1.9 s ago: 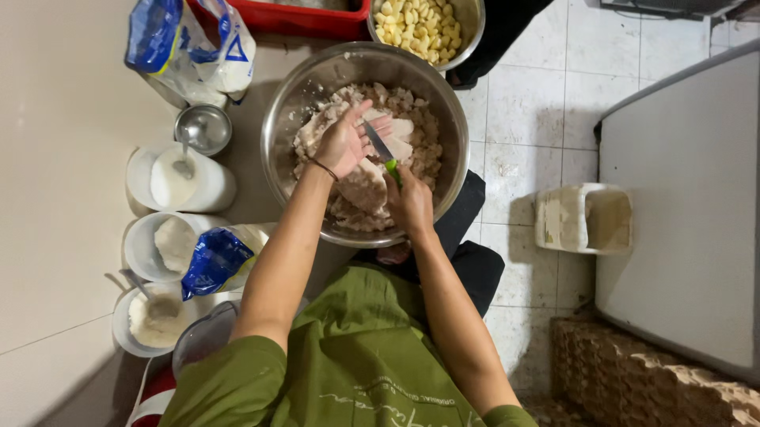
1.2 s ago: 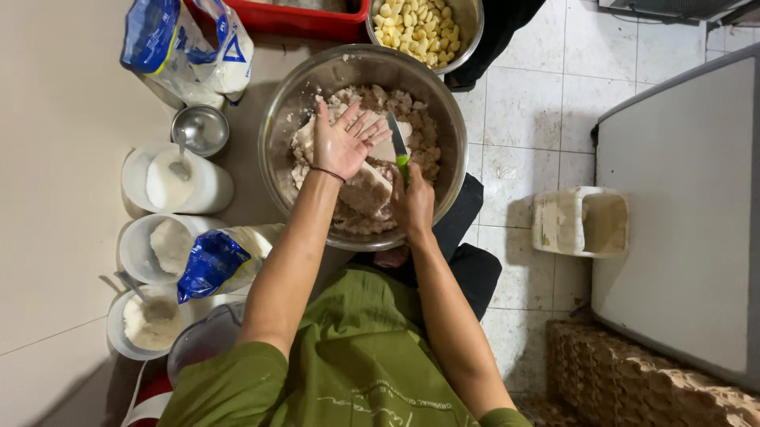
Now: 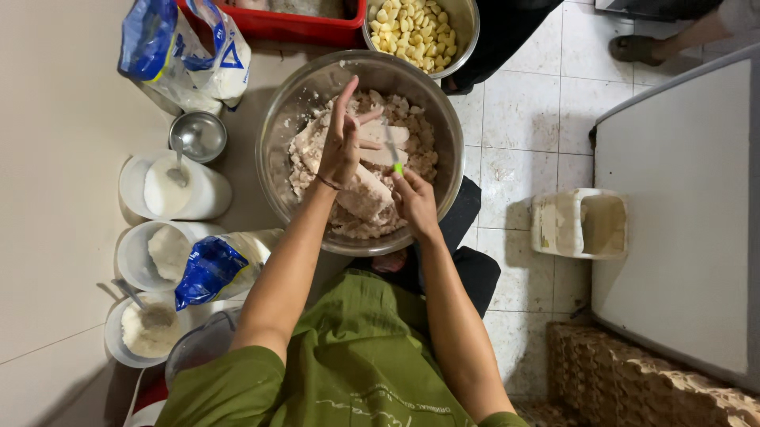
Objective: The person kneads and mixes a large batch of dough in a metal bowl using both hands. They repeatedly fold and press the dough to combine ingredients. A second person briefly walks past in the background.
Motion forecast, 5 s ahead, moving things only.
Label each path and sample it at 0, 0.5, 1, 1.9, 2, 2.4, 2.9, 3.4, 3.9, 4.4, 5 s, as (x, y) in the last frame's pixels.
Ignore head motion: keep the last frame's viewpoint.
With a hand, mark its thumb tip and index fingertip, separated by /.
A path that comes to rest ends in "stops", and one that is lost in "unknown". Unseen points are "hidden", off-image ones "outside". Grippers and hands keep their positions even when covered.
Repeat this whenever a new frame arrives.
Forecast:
small knife with green handle: (395, 160) (390, 159) (387, 167) (381, 167) (387, 165) (382, 154) (383, 159) (399, 152) stops
pale pink slab of dough: (382, 157) (382, 157) (382, 157) (382, 157) (382, 157) (382, 157) (382, 157) (382, 157) (378, 157) (365, 132) (359, 143)
left hand: (348, 124)/(355, 80) (391, 125)/(370, 73) (379, 133)/(349, 75) (380, 132)/(351, 90) (378, 131)/(353, 92) (389, 159)/(379, 169) (355, 135)/(358, 139) (374, 163)/(379, 152) (382, 166)/(376, 157) (375, 126)/(372, 118) (374, 131)/(374, 131)
right hand: (395, 173)/(385, 178) (388, 173)/(388, 171) (387, 177)/(379, 183) (381, 177)/(374, 184) (386, 175)/(378, 179) (380, 176)/(382, 175) (384, 178)/(385, 178) (400, 165)/(408, 155) (398, 171)/(398, 165) (397, 169)/(405, 153) (401, 171)/(402, 160)

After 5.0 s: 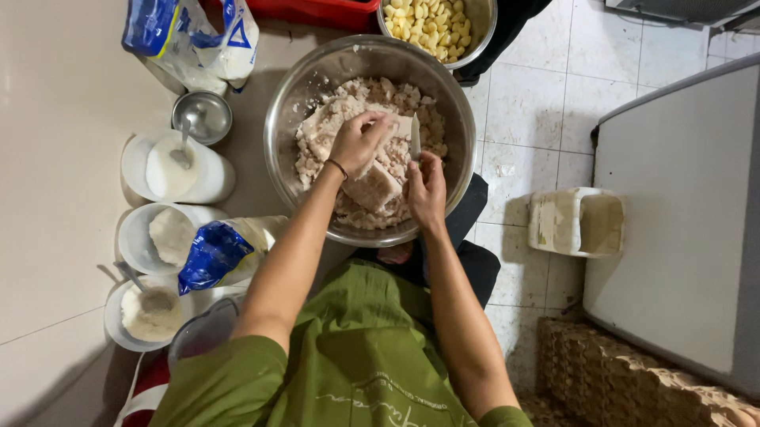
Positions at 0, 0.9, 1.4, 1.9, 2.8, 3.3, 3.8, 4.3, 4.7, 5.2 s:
small knife with green handle: (416, 148) (407, 147) (400, 163) (403, 173) (408, 182) (406, 175) (407, 183) (394, 169) (401, 172) (400, 181)
pale pink slab of dough: (378, 133) (372, 146) (376, 137) (385, 146) (388, 143) (386, 152) (376, 157) (373, 158) stops
left hand: (391, 122)/(390, 121) (384, 141)/(386, 146) (381, 134)/(381, 136) (394, 136)/(396, 146) (391, 140)/(390, 154) (396, 150)/(392, 166) (384, 142)/(383, 141) (386, 143)/(387, 142) stops
right hand: (414, 164)/(415, 152) (408, 153)/(407, 139) (400, 160)/(398, 141) (402, 165)/(406, 136) (405, 168)/(405, 138) (405, 163)/(405, 142) (403, 162)/(403, 145) (394, 174)/(403, 139) (403, 169)/(405, 145) (396, 176)/(397, 144)

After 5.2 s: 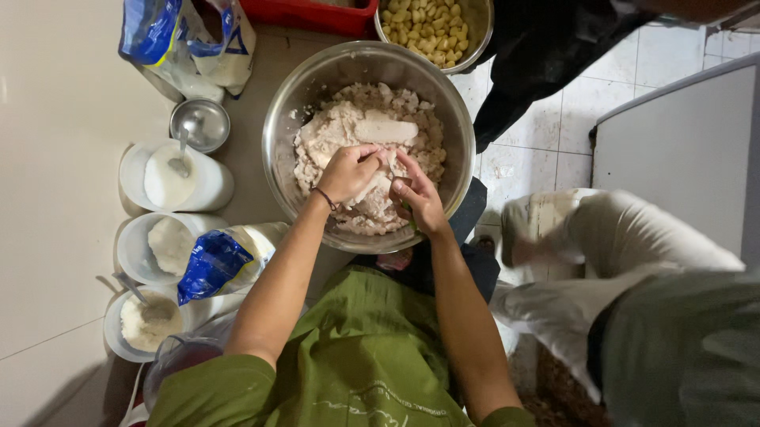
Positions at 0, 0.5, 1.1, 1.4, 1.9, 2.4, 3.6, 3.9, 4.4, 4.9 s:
small knife with green handle: (399, 187) (408, 181) (406, 184) (402, 183) (405, 186) (407, 172) (405, 190) stops
pale pink slab of dough: (374, 174) (383, 174) (384, 176) (383, 169) (384, 175) (375, 169) (382, 175) (385, 174) (387, 173) (388, 167)
left hand: (385, 154)/(387, 152) (397, 151)/(399, 156) (394, 161)/(393, 172) (392, 151)/(396, 163) (393, 154)/(400, 153) (382, 151)/(376, 166) (390, 159)/(395, 162) (392, 165)/(395, 169) (396, 161)/(402, 170) (393, 153)/(397, 153)
right hand: (395, 183)/(396, 151) (404, 178)/(399, 152) (406, 176)/(406, 154) (400, 182)/(400, 147) (403, 174)/(402, 154) (405, 172)/(410, 145) (399, 180)/(398, 153) (406, 177)/(403, 155) (403, 180)/(402, 156) (406, 182)/(401, 149)

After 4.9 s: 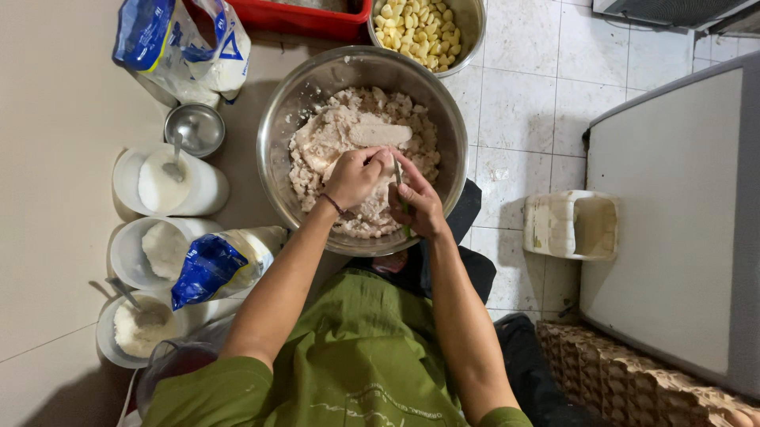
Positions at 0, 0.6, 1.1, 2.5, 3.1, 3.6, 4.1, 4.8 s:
small knife with green handle: (401, 190) (406, 185) (394, 186) (419, 184) (414, 188) (393, 196) (392, 185) (396, 189)
left hand: (387, 155)/(391, 156) (393, 171)/(402, 177) (398, 170)/(374, 182) (379, 149)/(375, 149) (401, 172)/(384, 159) (381, 156)/(377, 154) (382, 164)/(379, 162) (384, 165)/(378, 164)
right hand: (400, 185)/(395, 152) (404, 180)/(403, 164) (381, 191)/(410, 135) (425, 168)/(417, 150) (418, 163)/(414, 150) (386, 187)/(390, 150) (392, 178)/(390, 155) (395, 176)/(395, 157)

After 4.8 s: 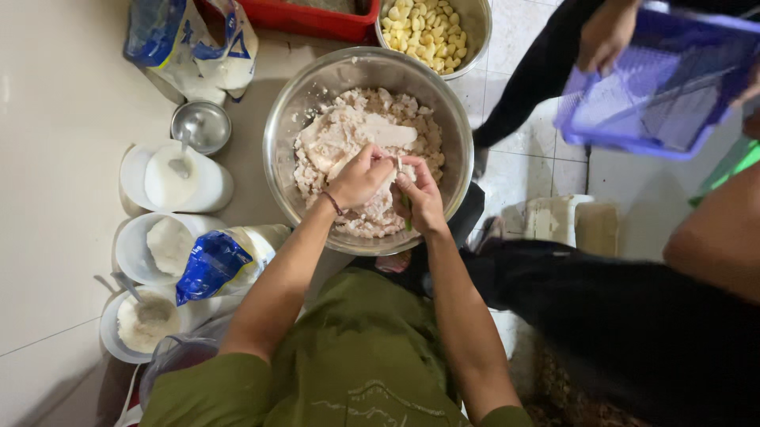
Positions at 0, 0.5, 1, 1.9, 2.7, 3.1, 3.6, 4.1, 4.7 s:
small knife with green handle: (401, 190) (400, 189) (400, 189) (407, 188) (413, 180) (405, 183) (401, 181) (399, 185) (407, 184)
left hand: (390, 166)/(384, 165) (391, 155)/(382, 159) (390, 149)/(385, 152) (395, 152)/(392, 165) (405, 164)/(401, 165) (385, 146)/(382, 154) (384, 151)/(386, 155) (386, 147)/(387, 153) (392, 154)/(392, 161)

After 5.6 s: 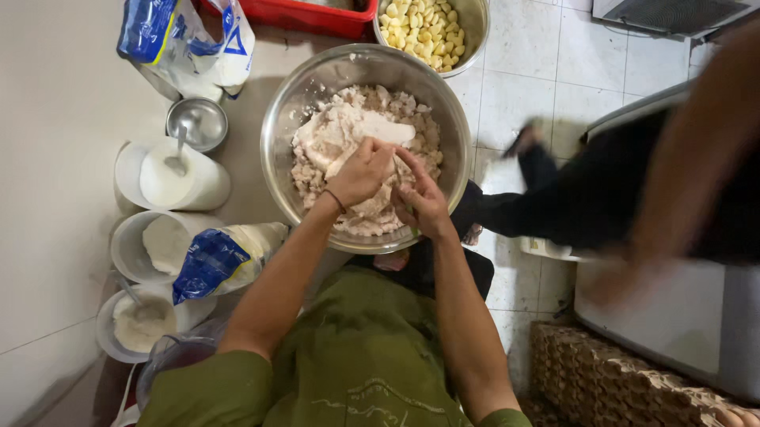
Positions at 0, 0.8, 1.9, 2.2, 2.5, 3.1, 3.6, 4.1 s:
left hand: (388, 148)/(385, 157) (400, 170)/(391, 151) (389, 148)/(388, 160) (391, 150)/(394, 158) (397, 150)/(395, 158) (399, 163)/(398, 165) (394, 157)/(395, 164) (396, 149)/(394, 157)
right hand: (398, 187)/(398, 148) (410, 172)/(418, 149) (400, 183)/(405, 148) (404, 176)/(407, 148) (406, 179)/(405, 148) (410, 173)/(411, 153) (404, 181)/(407, 151) (405, 186)/(407, 146)

